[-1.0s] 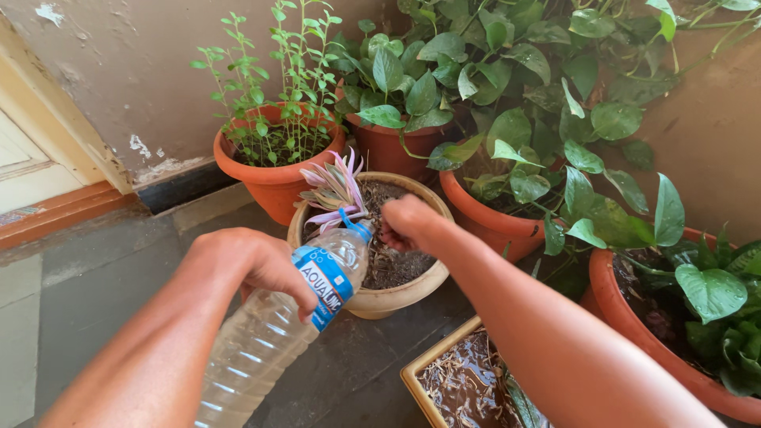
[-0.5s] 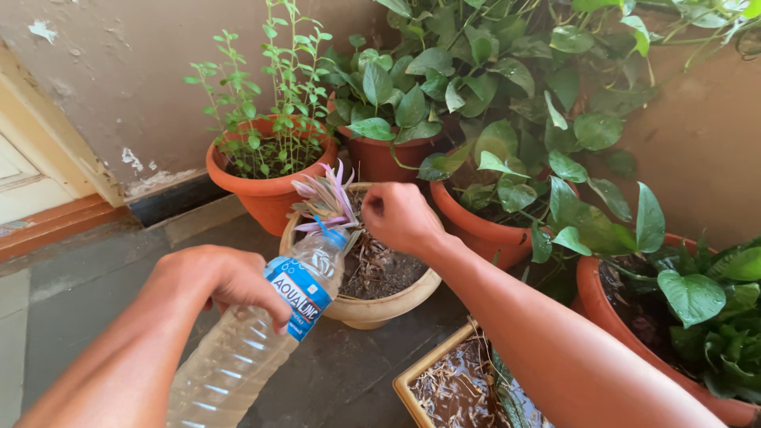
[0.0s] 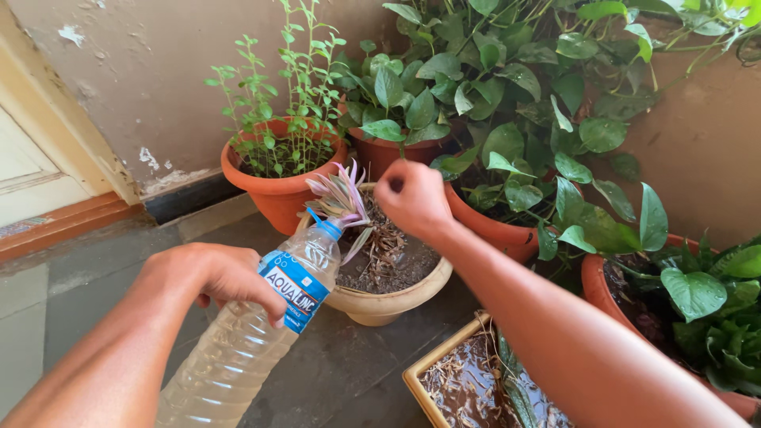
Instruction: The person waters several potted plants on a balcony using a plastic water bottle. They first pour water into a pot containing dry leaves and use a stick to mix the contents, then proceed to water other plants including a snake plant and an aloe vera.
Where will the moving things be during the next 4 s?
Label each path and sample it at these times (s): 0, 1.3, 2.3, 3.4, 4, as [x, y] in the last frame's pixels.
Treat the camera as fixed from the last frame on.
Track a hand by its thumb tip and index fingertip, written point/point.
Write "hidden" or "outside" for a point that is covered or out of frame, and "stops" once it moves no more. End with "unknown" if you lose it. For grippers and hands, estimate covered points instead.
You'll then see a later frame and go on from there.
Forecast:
clear plastic water bottle with blue label: [250, 331] [188, 282] [166, 186] [173, 166] [150, 155]
left hand: [275, 323]/[260, 308] [209, 262]/[216, 252] [192, 174]/[182, 179] [186, 161]/[176, 163] [179, 138]/[175, 142]
right hand: [381, 184]/[383, 184] [301, 126]/[291, 137] [271, 131]/[264, 132] [295, 134]/[289, 135] [289, 120]/[281, 119]

